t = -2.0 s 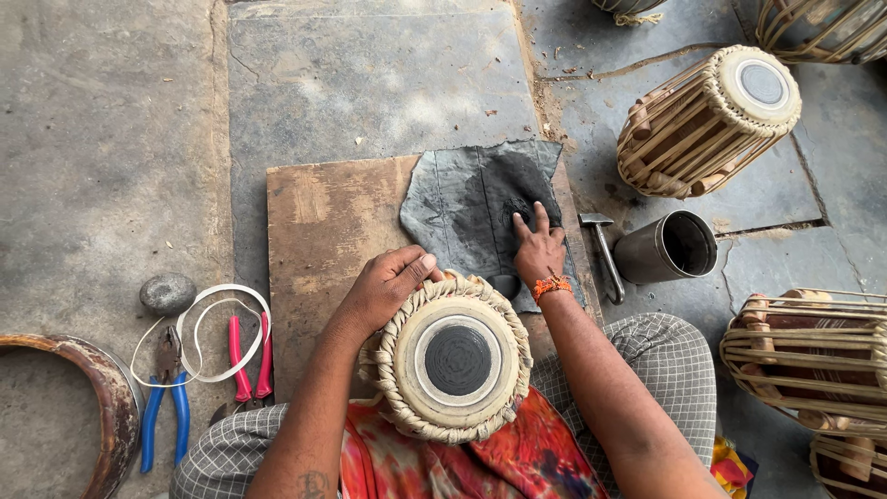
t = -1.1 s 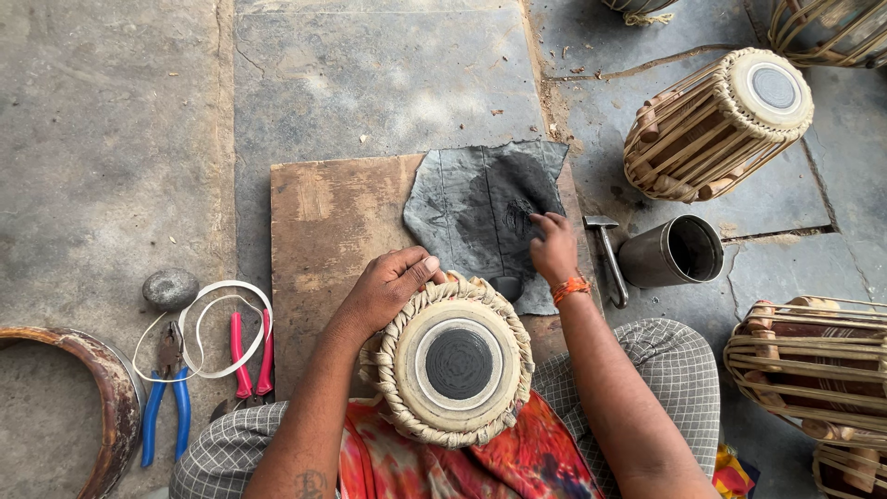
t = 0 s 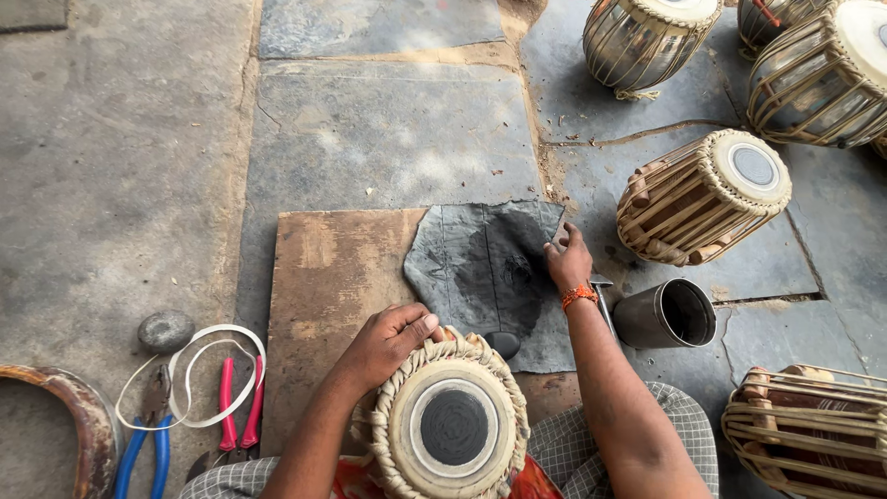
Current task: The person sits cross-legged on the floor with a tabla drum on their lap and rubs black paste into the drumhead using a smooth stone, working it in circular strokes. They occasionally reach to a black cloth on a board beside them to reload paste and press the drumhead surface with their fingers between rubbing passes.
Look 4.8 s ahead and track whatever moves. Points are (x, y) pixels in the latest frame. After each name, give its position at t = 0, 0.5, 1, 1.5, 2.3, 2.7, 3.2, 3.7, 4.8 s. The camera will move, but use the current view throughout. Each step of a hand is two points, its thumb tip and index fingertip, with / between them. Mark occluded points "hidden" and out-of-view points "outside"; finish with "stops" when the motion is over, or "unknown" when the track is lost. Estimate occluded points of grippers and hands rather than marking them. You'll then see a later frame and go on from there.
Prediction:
small tabla drum with black center and braided rim: (450, 421) (453, 422) (449, 398) (432, 415) (433, 415) (441, 413) (443, 415) (441, 420) (425, 418)
gray cloth stained with black paste: (489, 279) (475, 277) (469, 282) (471, 274) (485, 273) stops
left hand: (435, 319)/(436, 339) (435, 318)/(436, 336) (417, 309)/(413, 318) (402, 321)/(396, 327) (407, 318)/(397, 332) (415, 319)/(407, 326) (416, 320)/(406, 329) (415, 323)/(405, 333) (400, 321)/(391, 332)
right hand: (545, 240)/(568, 216) (512, 276)/(543, 221) (536, 292)/(532, 272) (488, 290)/(488, 247) (501, 309)/(514, 276) (497, 304)/(517, 279) (557, 263)/(540, 272) (526, 303)/(520, 275) (610, 278)/(603, 258)

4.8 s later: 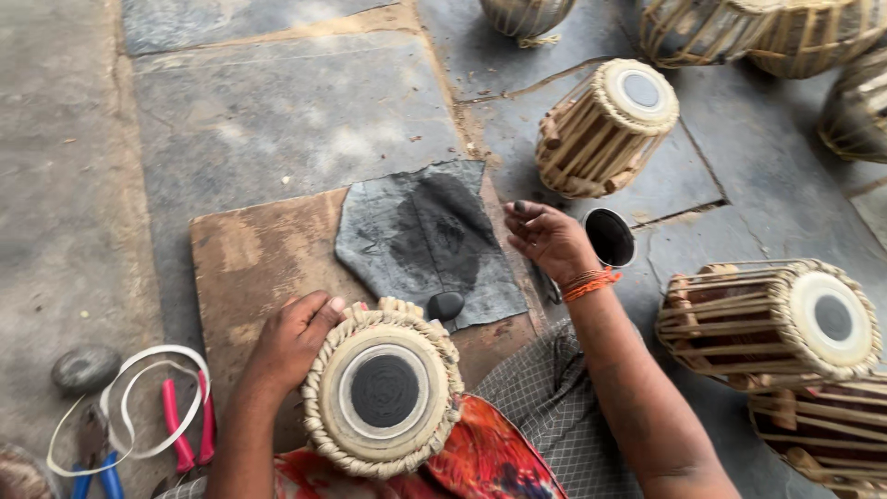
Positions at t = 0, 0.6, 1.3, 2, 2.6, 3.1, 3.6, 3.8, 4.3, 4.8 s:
small tabla drum with black center and braided rim: (383, 390) (393, 398) (406, 368) (405, 372) (410, 377) (409, 375) (405, 380) (406, 379) (400, 386) (396, 399)
gray cloth stained with black paste: (425, 243) (425, 243) (432, 247) (401, 247) (401, 247) (401, 247) (401, 247) (401, 247) (409, 245) (422, 241)
left hand: (338, 302)/(333, 315) (351, 309)/(343, 319) (365, 297)/(360, 313) (383, 304)/(371, 296) (406, 304)/(407, 289) (402, 300)/(401, 288) (398, 302)/(398, 290) (396, 303)/(395, 290) (390, 312)/(393, 300) (390, 324)/(388, 311)
right hand: (538, 221)/(528, 204) (472, 254)/(464, 231) (471, 217)/(490, 171) (481, 346)/(467, 299) (433, 445)/(406, 387) (428, 452)/(399, 385) (424, 453)/(395, 389) (420, 452)/(394, 389) (459, 240)/(450, 203) (487, 198)/(498, 162)

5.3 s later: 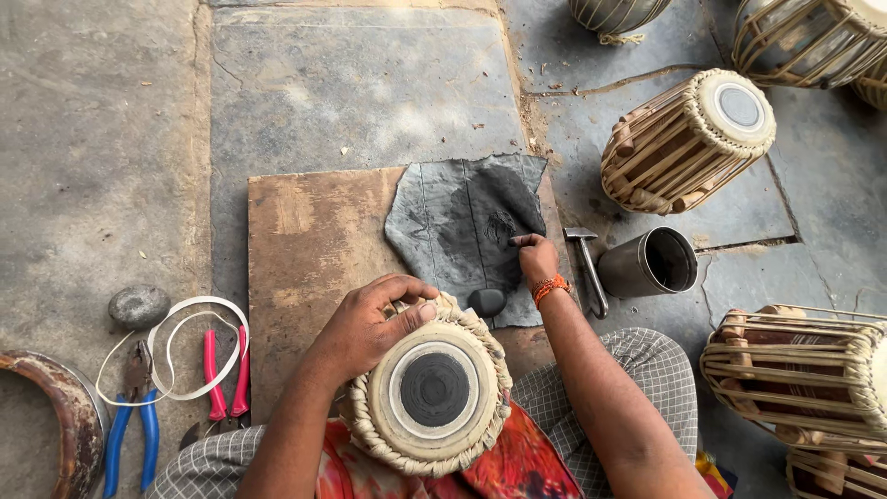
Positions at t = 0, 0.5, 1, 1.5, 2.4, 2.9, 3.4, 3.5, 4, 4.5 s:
small tabla drum with black center and braided rim: (431, 387) (431, 381) (435, 371) stops
left hand: (433, 310)/(430, 296) (434, 305)/(431, 291) (418, 288)/(403, 286) (444, 293)/(446, 282) (434, 288)/(423, 281) (447, 292)/(450, 283) (428, 289)/(410, 283) (435, 293)/(420, 270) (443, 288)/(443, 283) (437, 286)/(423, 289)
right hand: (525, 248)/(512, 237) (526, 264)/(512, 245) (531, 261)/(524, 235) (461, 450)/(444, 375) (461, 431)/(455, 362) (458, 447)/(440, 371) (468, 439)/(462, 363) (469, 444)/(460, 367) (453, 455)/(437, 377) (450, 444)/(442, 368)

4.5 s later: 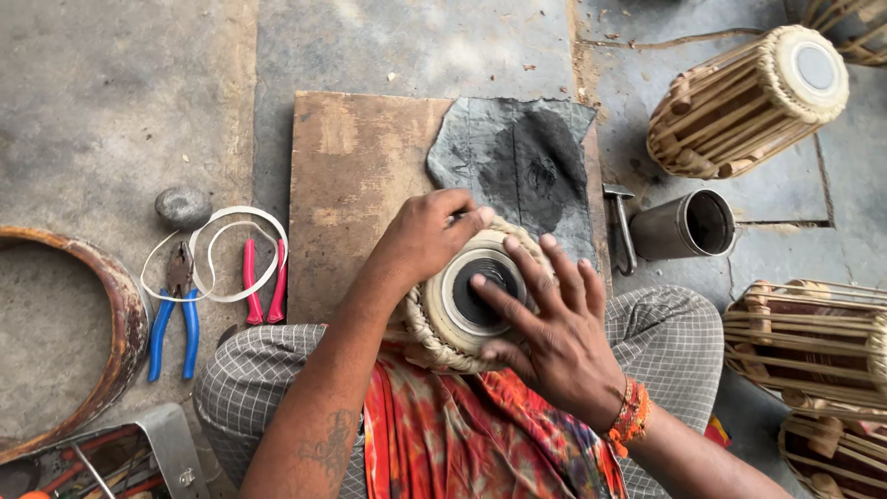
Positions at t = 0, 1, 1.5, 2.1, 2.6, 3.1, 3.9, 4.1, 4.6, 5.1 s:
left hand: (485, 215)/(469, 219) (489, 225)/(498, 217) (476, 212)/(454, 201) (496, 224)/(502, 212) (498, 225)/(503, 213) (499, 223)/(504, 210) (499, 224)/(503, 212) stops
right hand: (491, 359)/(490, 288) (492, 365)/(486, 293) (513, 301)/(522, 244) (514, 363)/(506, 292) (498, 361)/(489, 289) (497, 369)/(492, 294) (492, 360)/(490, 286) (490, 372)/(486, 296) (484, 368)/(482, 294) (489, 359)/(490, 290)

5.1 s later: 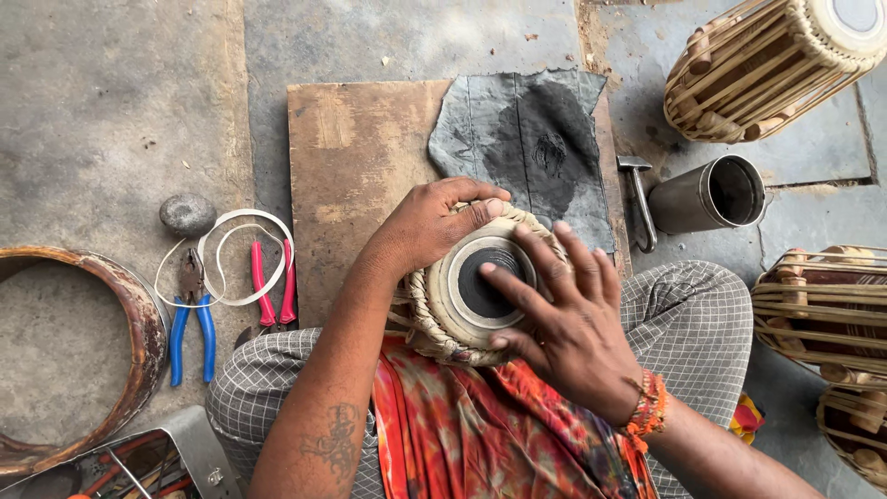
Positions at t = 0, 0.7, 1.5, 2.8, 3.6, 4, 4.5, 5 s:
left hand: (499, 211)/(502, 198) (481, 195)/(480, 180) (494, 208)/(502, 192) stops
right hand: (499, 353)/(497, 282) (545, 255)/(550, 200) (500, 351)/(496, 273) (493, 352)/(484, 277) (492, 365)/(480, 288) (492, 379)/(485, 291) (497, 383)/(489, 292) (496, 355)/(496, 279)

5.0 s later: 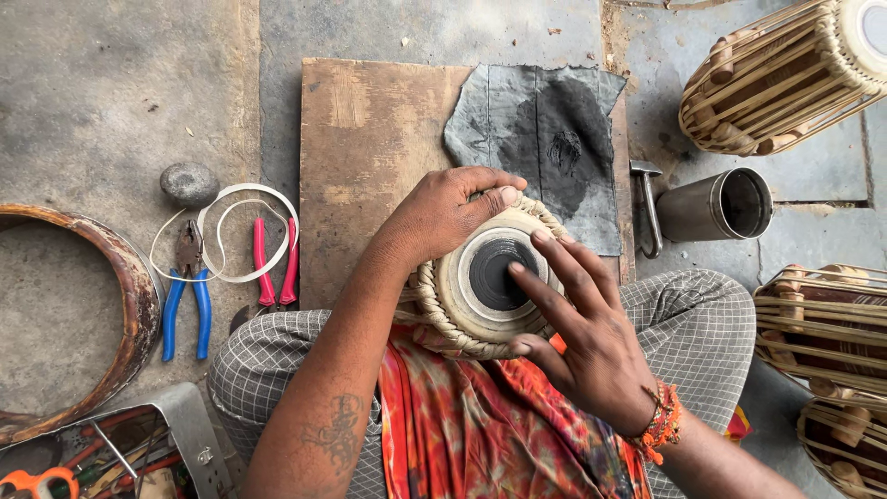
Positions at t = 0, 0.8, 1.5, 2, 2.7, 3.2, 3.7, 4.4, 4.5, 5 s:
left hand: (509, 198)/(517, 186) (524, 204)/(528, 189) (517, 200)/(522, 187) (512, 197)/(519, 187) (510, 197)/(518, 186) (484, 196)/(467, 189) (512, 201)/(517, 191) stops
right hand: (508, 351)/(514, 273) (542, 321)/(544, 253) (510, 355)/(503, 280) (525, 365)/(514, 285) (510, 355)/(512, 286) (551, 282)/(565, 220) (536, 335)/(535, 264) (505, 359)/(496, 284) (505, 349)/(497, 276) (518, 369)/(509, 286)

